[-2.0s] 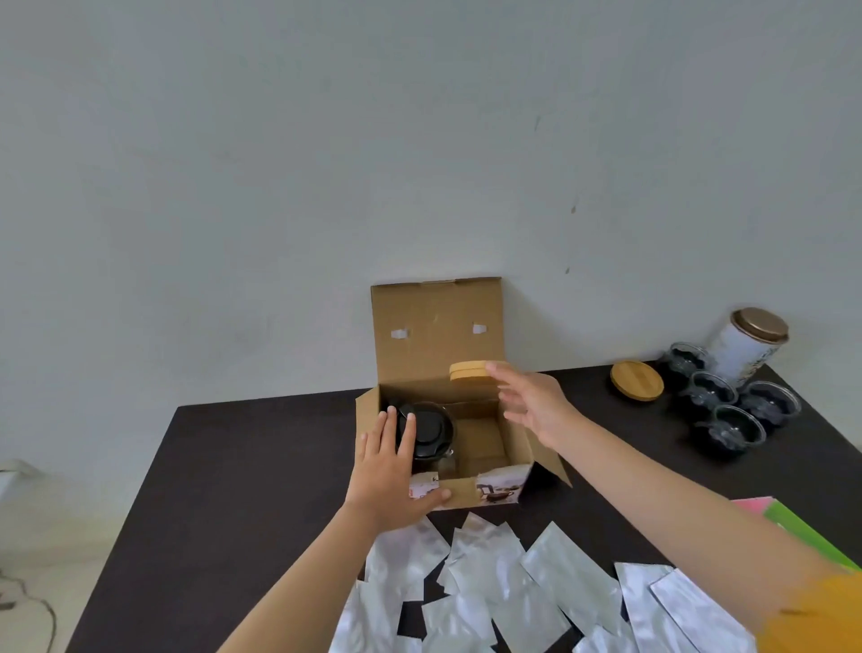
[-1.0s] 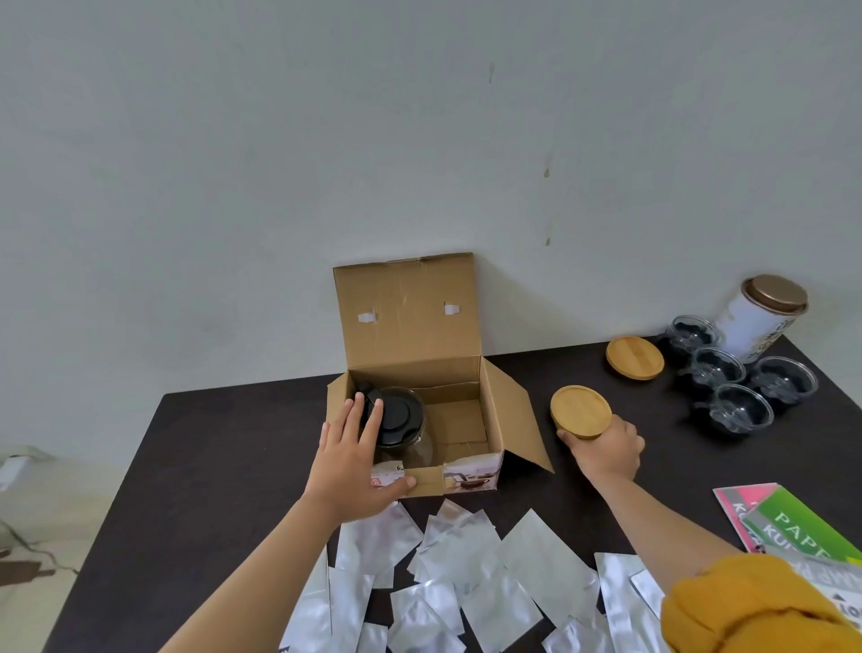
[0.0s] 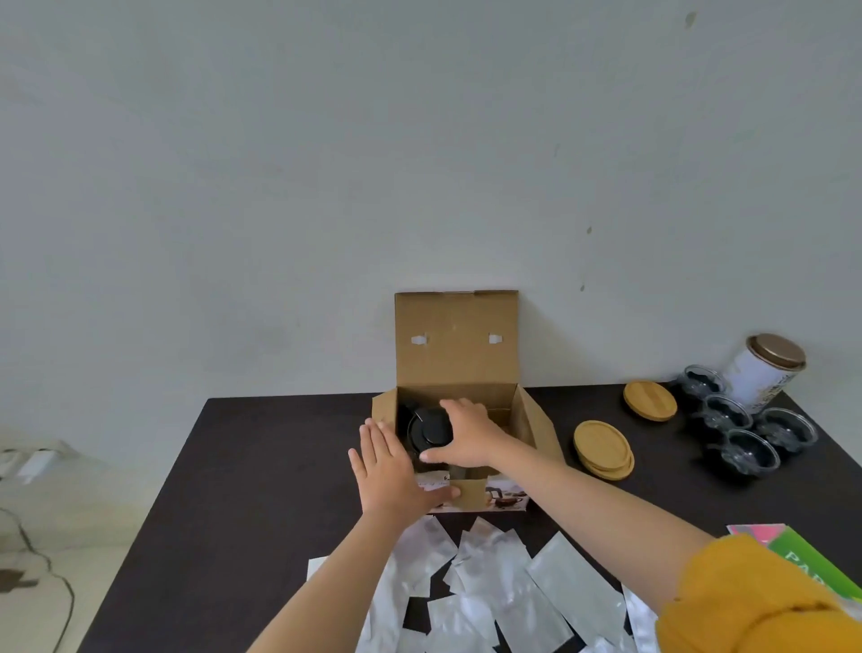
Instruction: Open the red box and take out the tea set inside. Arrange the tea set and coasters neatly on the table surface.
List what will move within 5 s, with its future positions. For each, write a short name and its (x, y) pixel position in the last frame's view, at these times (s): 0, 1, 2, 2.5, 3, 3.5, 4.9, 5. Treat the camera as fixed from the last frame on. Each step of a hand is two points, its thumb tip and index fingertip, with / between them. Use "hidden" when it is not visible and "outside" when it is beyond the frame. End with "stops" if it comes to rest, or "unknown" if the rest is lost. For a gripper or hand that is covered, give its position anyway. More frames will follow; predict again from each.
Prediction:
red cardboard tea set box: (461, 438) (405, 421) (390, 415) (387, 419) (370, 434) (368, 440) (356, 443) (354, 447)
glass teapot with black lid: (428, 435) (548, 376) (526, 409) stops
left hand: (462, 484)/(381, 418) (404, 467)/(331, 405) (389, 458)/(322, 404) (380, 438)/(318, 404) (348, 456)/(243, 458) (352, 473)/(309, 428) (351, 485)/(300, 435) (351, 491)/(290, 433)
right hand: (421, 453)/(441, 400) (547, 384)/(573, 323) (526, 414)/(538, 366) (462, 460)/(476, 463) (474, 465)/(465, 452) (450, 472)/(440, 448) (392, 363)/(418, 325) (396, 385)/(407, 351)

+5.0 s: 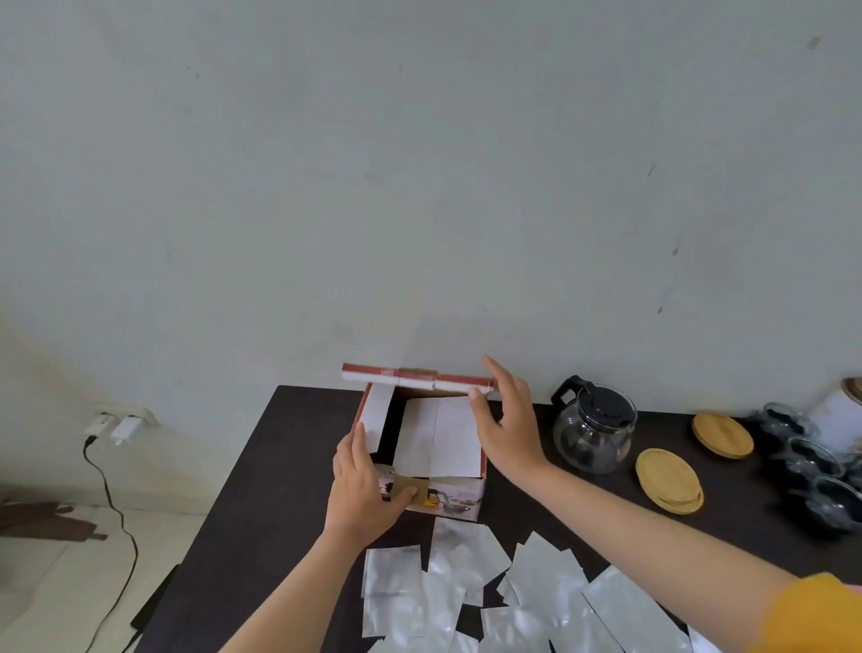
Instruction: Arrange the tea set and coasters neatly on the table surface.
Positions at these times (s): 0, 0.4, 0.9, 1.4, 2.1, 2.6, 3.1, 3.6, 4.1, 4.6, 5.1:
red cardboard tea set box: (426, 444) (412, 444) (413, 445) (415, 444) (414, 444) (415, 444) (414, 444) (433, 434) (492, 408) (492, 408) (484, 403)
left hand: (417, 487)/(364, 424) (400, 477)/(328, 428) (357, 457)/(342, 429) (369, 470)/(346, 439) (409, 470)/(376, 437) (410, 475)/(376, 437) (409, 468)/(375, 439) (428, 456)/(395, 426) (463, 423)/(455, 402) (467, 427)/(460, 404) (621, 506)/(597, 483)
right hand: (474, 389)/(485, 357) (464, 451)/(462, 425) (463, 460)/(464, 436) (460, 479)/(464, 446) (461, 493)/(463, 446) (461, 496)/(463, 446) (460, 495)/(462, 445) (478, 462)/(483, 437) (540, 434)/(541, 412) (544, 436)/(543, 412) (669, 513)/(661, 490)

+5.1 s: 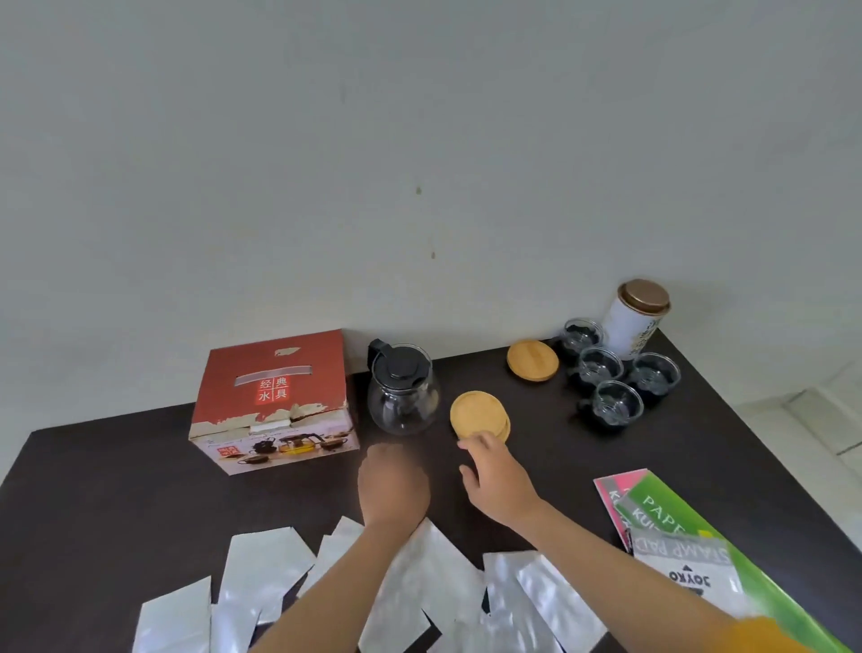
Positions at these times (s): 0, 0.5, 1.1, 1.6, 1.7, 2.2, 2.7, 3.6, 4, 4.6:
round bamboo coaster: (477, 415) (475, 413) (525, 400) (536, 401) stops
round bamboo coaster: (532, 359) (532, 359) (532, 359) (532, 359) (532, 359) (526, 354) (475, 366) stops
glass cup with black handle: (580, 338) (580, 338) (580, 338) (580, 338) (580, 338) (580, 338) (580, 338) (578, 334) (577, 332) (498, 344)
left hand: (419, 467)/(400, 449) (443, 442)/(387, 445) stops
right hand: (461, 462)/(457, 439) (474, 428)/(482, 393) (517, 430)/(524, 371) (524, 426)/(529, 374) (527, 399)/(529, 363) (517, 379)/(530, 333) (462, 390)/(479, 350) (550, 337)/(568, 318) (563, 344)/(584, 326) (480, 353)/(504, 330)

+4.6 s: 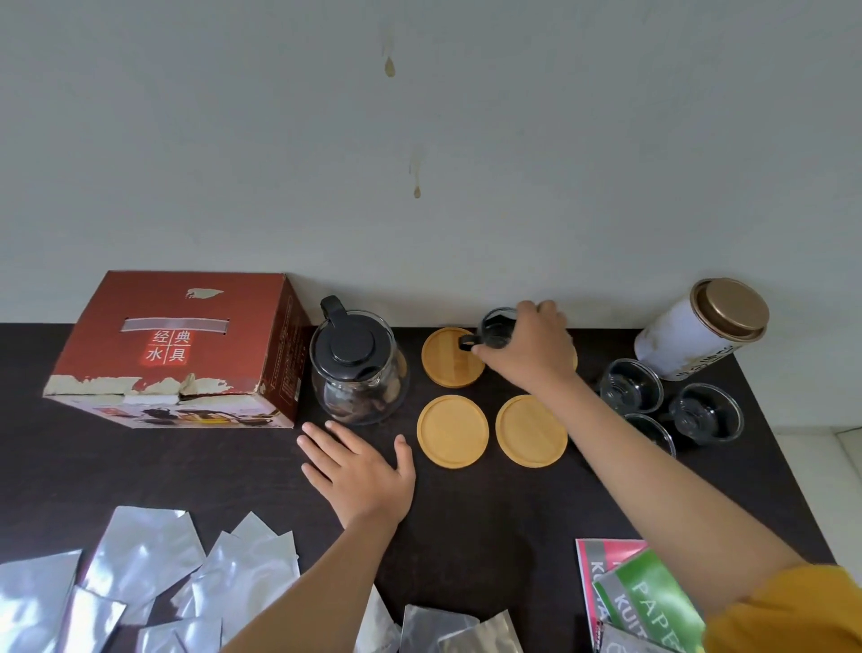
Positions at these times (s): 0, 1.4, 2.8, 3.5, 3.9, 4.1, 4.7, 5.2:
glass cup with black handle: (502, 333) (462, 348) stops
glass cup with black handle: (629, 388) (626, 383) (555, 347) stops
glass cup with black handle: (648, 436) (648, 436) (648, 436) (638, 445) (504, 425) (467, 420) stops
right hand: (472, 343)/(515, 316) (600, 398)/(635, 369) (585, 458)/(634, 428) (594, 445)/(660, 443) (465, 441)/(523, 413) (433, 437)/(493, 406) (473, 444)/(541, 413) (654, 428)/(713, 456)

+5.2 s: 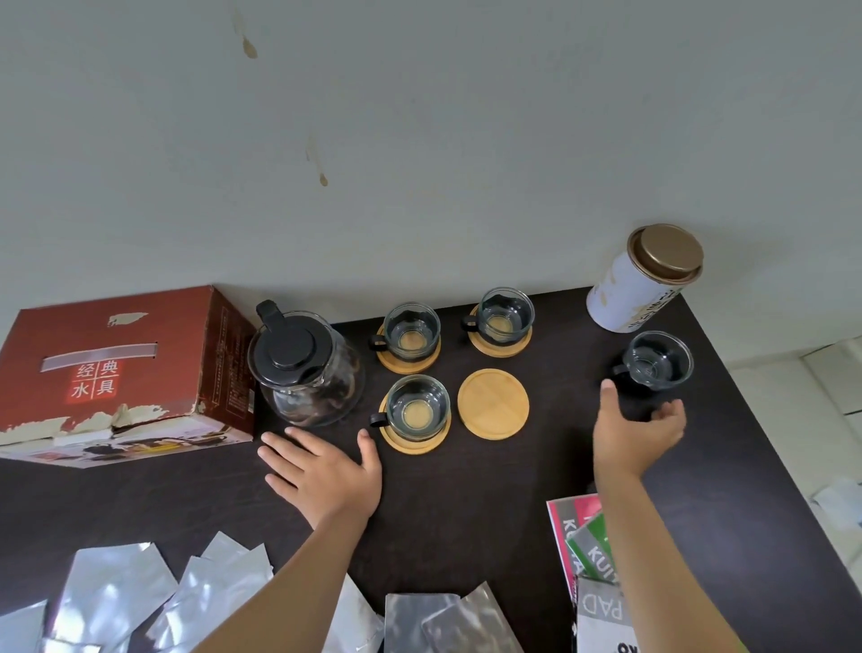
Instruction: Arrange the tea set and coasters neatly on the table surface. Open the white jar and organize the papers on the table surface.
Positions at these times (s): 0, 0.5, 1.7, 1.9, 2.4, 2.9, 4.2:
glass cup with black handle: (656, 362) (652, 364) (496, 391) stops
white tea jar: (636, 285) (636, 285) (636, 285) (636, 285) (636, 285) (635, 273) (595, 294)
bronze jar lid: (667, 252) (667, 252) (667, 252) (667, 252) (670, 250) (671, 245) (600, 383)
left hand: (361, 436)/(291, 438) (363, 436)/(294, 437) (349, 446)/(298, 436) (407, 444)/(357, 419) (648, 341)/(578, 282) (661, 295)/(614, 259) (624, 322)/(546, 268)
right hand: (608, 381)/(669, 398) (617, 348)/(676, 359) (494, 401)/(567, 392) (542, 384)/(600, 368) (660, 257)/(710, 234) (649, 248)/(711, 218) (568, 402)/(635, 368)

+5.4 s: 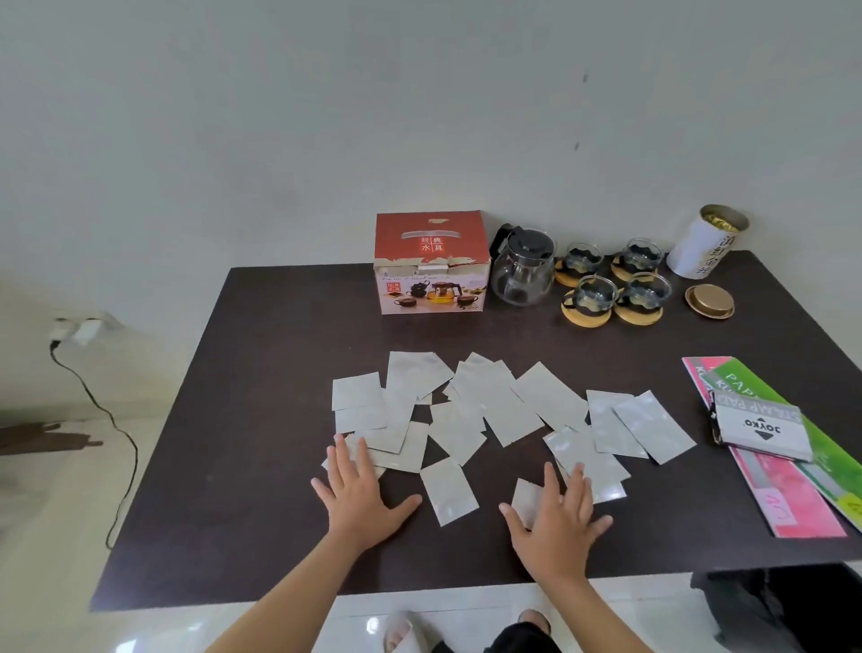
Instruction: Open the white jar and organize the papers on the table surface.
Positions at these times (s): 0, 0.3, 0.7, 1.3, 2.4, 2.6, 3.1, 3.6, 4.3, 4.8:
bunch of silvery paper sachets: (485, 411) (484, 415) (494, 422) (495, 417) (480, 427) (479, 426) (469, 418) (474, 422) (472, 425) (472, 437)
left hand: (423, 493)/(358, 435) (458, 497)/(400, 443) (435, 451)/(365, 416) (514, 430)/(463, 410) (514, 483)/(436, 432) (516, 482)/(436, 431) (489, 439)/(421, 414) (462, 410)/(440, 405) (509, 473)/(422, 432) (514, 480)/(423, 433)
right hand: (504, 505)/(547, 469) (487, 481)/(526, 452) (591, 433)/(621, 413) (551, 428)/(558, 406) (508, 382)/(518, 356) (524, 401)/(536, 367) (506, 435)/(526, 395) (484, 469)/(517, 411) (474, 377)/(487, 338) (493, 412)/(501, 370)

